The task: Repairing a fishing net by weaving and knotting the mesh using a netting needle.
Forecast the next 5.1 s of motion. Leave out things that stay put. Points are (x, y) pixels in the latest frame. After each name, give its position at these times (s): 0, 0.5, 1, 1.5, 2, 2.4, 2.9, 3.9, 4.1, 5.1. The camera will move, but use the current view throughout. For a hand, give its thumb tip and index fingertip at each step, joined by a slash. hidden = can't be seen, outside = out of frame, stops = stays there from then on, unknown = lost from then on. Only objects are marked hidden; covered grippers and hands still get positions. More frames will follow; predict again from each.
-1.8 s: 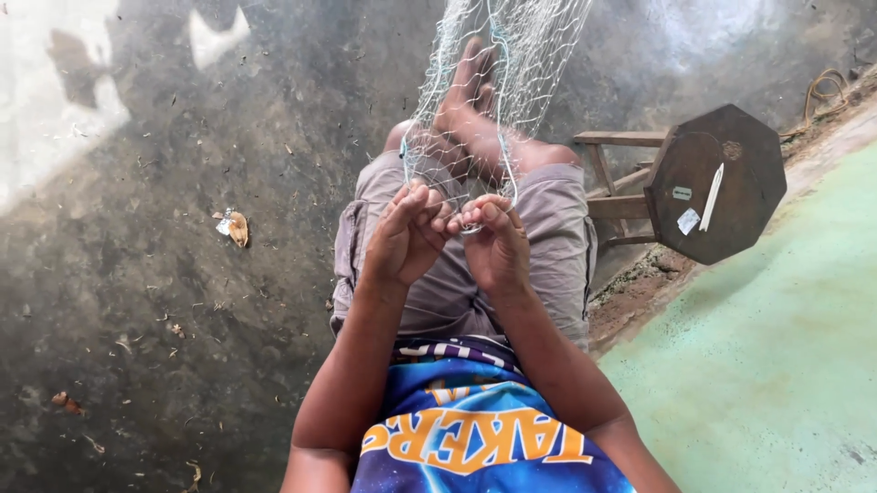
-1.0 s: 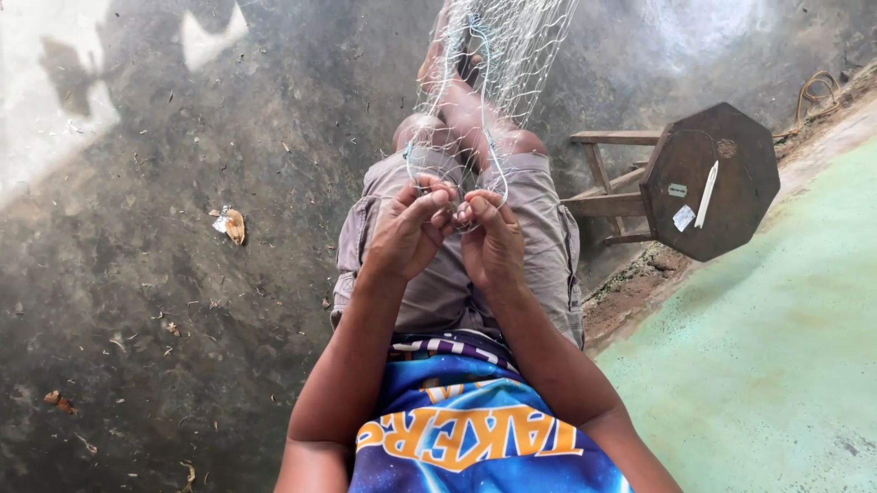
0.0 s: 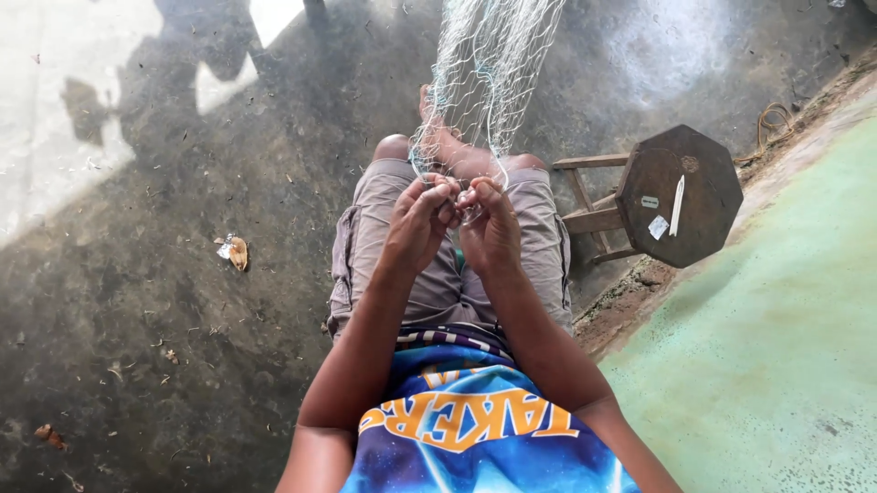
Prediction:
white fishing net with blue rope and weights: (482, 82) (431, 85) (422, 91) (445, 85) (467, 81) (474, 75) (480, 70) (438, 111) (433, 111) (420, 107)
left hand: (444, 186)/(444, 185) (415, 186)/(411, 185) (415, 187)/(411, 186) (439, 176)/(432, 175) (476, 179)/(467, 168) (476, 187)/(471, 185) (474, 191)/(471, 190) (430, 208)/(433, 203) (424, 204)/(426, 199) (407, 190)/(409, 187)
right hand: (482, 185)/(475, 181) (464, 192)/(479, 176) (439, 195)/(439, 181) (457, 167)/(453, 162) (465, 161)/(465, 162) (473, 166)/(477, 169) (485, 170)/(487, 171) (460, 208)/(454, 207) (460, 201)/(455, 204) (438, 187)/(434, 186)

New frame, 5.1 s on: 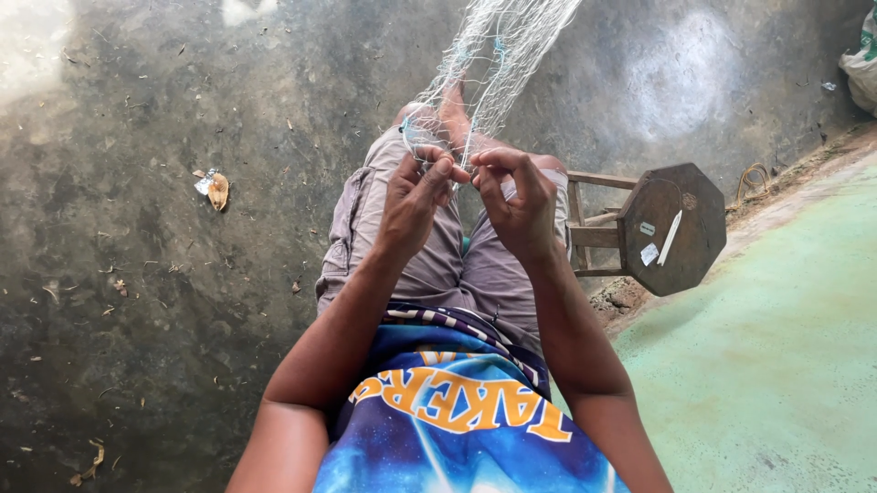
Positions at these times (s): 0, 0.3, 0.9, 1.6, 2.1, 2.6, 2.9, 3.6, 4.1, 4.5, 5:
white fishing net with blue rope and weights: (485, 75) (487, 65) (481, 49) (517, 41) (511, 45) (510, 57) (513, 72) (533, 89) (540, 78) (545, 80) (550, 80)
left hand: (446, 160)/(446, 158) (449, 159)/(449, 157) (436, 153)/(436, 153) (475, 158)/(477, 151) (465, 156)/(467, 154) (471, 165)/(471, 162) (474, 172)/(474, 172) (503, 190)/(498, 195) (520, 178)/(516, 186) (515, 180)/(509, 177) (512, 177)/(511, 184)
right hand: (485, 164)/(482, 162) (486, 165)/(485, 156) (484, 152)/(474, 147) (484, 163)/(480, 157) (480, 176)/(481, 162) (484, 186)/(481, 187) (484, 195)/(483, 196) (497, 209)/(496, 213) (514, 207)/(515, 208) (509, 202)/(516, 211) (517, 212)/(519, 222)

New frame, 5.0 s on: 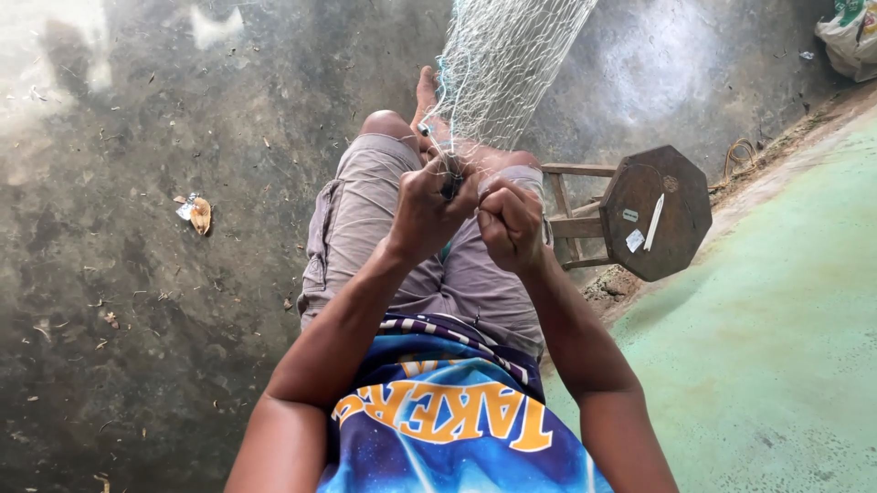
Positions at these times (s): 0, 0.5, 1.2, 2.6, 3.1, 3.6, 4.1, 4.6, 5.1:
white fishing net with blue rope and weights: (499, 75) (490, 79) (473, 93) (446, 112) (404, 77) (445, 83) (446, 89) (431, 99) (422, 103)
small razor blade: (630, 215) (630, 215) (630, 215) (630, 215) (630, 215) hidden hidden hidden (422, 246)
left hand: (473, 176)/(472, 183) (468, 174)/(471, 182) (455, 196)/(454, 194) (417, 195)/(416, 199) (359, 191)/(356, 198) (393, 200)/(387, 203) (398, 196)/(399, 202) (388, 204)/(390, 211) (387, 205)/(391, 210)
right hand: (480, 210)/(485, 220) (480, 208)/(483, 212) (472, 217)/(468, 206) (537, 222)/(541, 200) (672, 217)/(674, 210) (597, 221)/(629, 210) (617, 205)/(619, 204) (452, 211)/(454, 200) (417, 222)/(418, 215)

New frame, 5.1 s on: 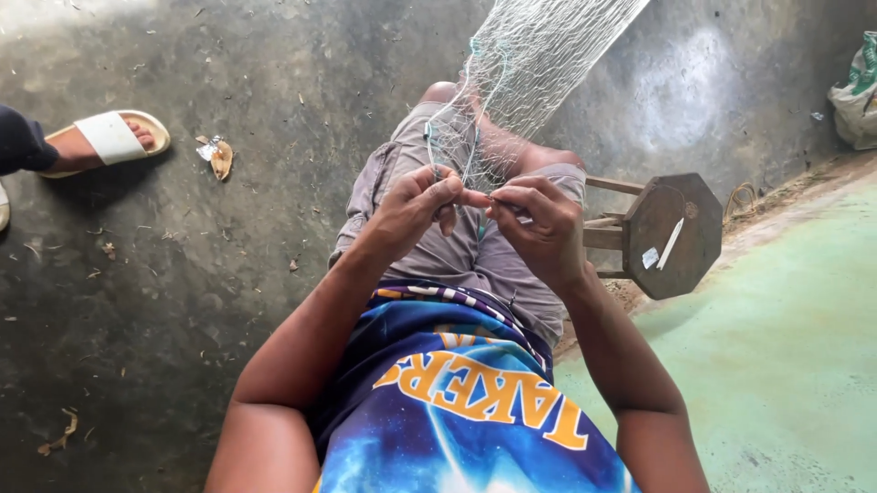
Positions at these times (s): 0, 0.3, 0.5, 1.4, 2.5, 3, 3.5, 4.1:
white fishing net with blue rope and weights: (521, 82) (522, 84) (520, 87) (519, 91) (514, 93) (554, 65) (590, 85) (598, 111)
small razor blade: (523, 218) (525, 217) (521, 217) (523, 216) (539, 223) (605, 236) (648, 246) (664, 261)
left hand: (457, 178)/(457, 184) (460, 178)/(461, 184) (459, 175)/(462, 183) (467, 176)/(465, 183) (467, 176)/(466, 184) (485, 170)/(490, 176) (485, 151)/(493, 151) (487, 159)/(498, 161)
right hand: (491, 199)/(494, 192) (493, 199)/(500, 192) (491, 197)/(493, 192) (498, 196)/(497, 193) (515, 196)/(517, 193) (529, 207)/(527, 201) (638, 250)/(636, 247) (645, 264)/(646, 258)

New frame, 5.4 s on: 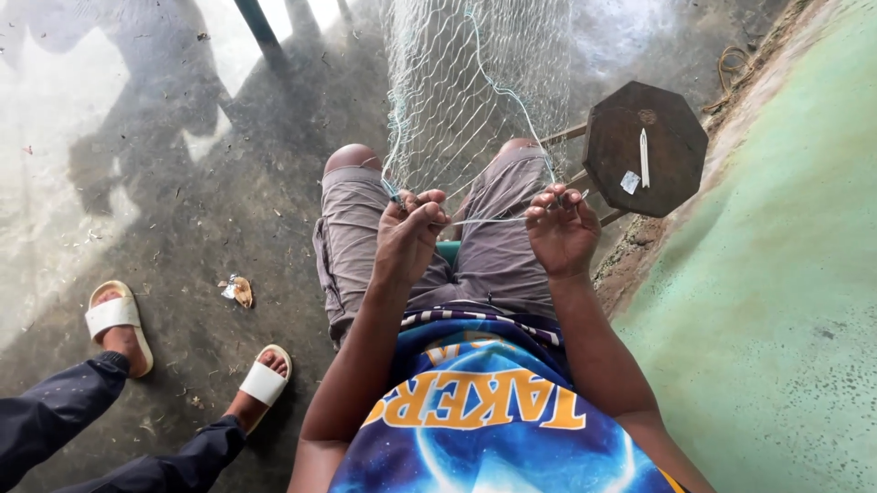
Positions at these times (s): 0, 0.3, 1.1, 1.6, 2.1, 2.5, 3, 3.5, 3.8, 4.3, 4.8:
white fishing net with blue rope and weights: (473, 103) (457, 103) (383, 118) (389, 121) (386, 132) (389, 133) (388, 137) (393, 131) (384, 126) (428, 92) (453, 91)
small razor blade: (582, 196) (541, 192) (423, 204) (419, 210) (419, 214) (421, 209) (422, 208) (446, 194) (459, 187) (542, 181) (583, 187)
left hand: (435, 208)/(413, 205) (429, 207)/(407, 212) (419, 221)/(396, 243) (418, 228)/(401, 245) (418, 226)/(399, 244) (416, 225)/(397, 244) (415, 225)/(397, 243) (402, 229)/(382, 237) (373, 236)/(369, 232) (380, 191)/(387, 188) (397, 180)/(404, 183)
right hand: (582, 202)/(577, 199) (557, 191)/(552, 188) (429, 210)/(424, 206) (424, 221)/(423, 208) (422, 211)/(422, 212) (425, 210)/(424, 213) (428, 211)/(428, 213) (446, 217)/(444, 220) (467, 183)/(459, 182) (540, 186)/(534, 185) (582, 196)/(577, 194)

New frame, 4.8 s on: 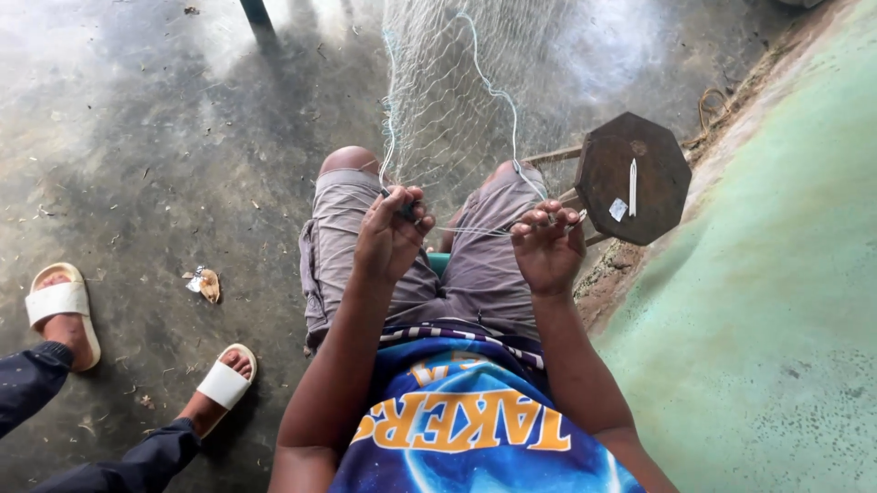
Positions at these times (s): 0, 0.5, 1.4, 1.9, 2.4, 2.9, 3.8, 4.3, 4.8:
white fishing net with blue rope and weights: (463, 107) (466, 114) (463, 113) (443, 100) (430, 98) (433, 101) (429, 108) (430, 112) (432, 116)
small razor blade: (581, 215) (584, 221) hidden hidden (468, 191) (457, 195) (458, 192) (457, 195) (454, 201)
left hand: (398, 191)/(404, 195) (401, 193)/(404, 201) (443, 215)/(432, 203) (452, 201)/(433, 191) (447, 202)/(423, 192) (455, 202)/(429, 194) (449, 211)/(432, 199) (448, 212)/(432, 202) (446, 219)/(431, 209)
right hand: (580, 224)/(575, 222) (583, 227)/(578, 226) (539, 220)/(533, 223) (505, 205)/(502, 206) (471, 202)/(475, 191) (458, 208)/(464, 196) (457, 197)/(456, 198) (457, 199)/(456, 201) (457, 207)/(456, 211)

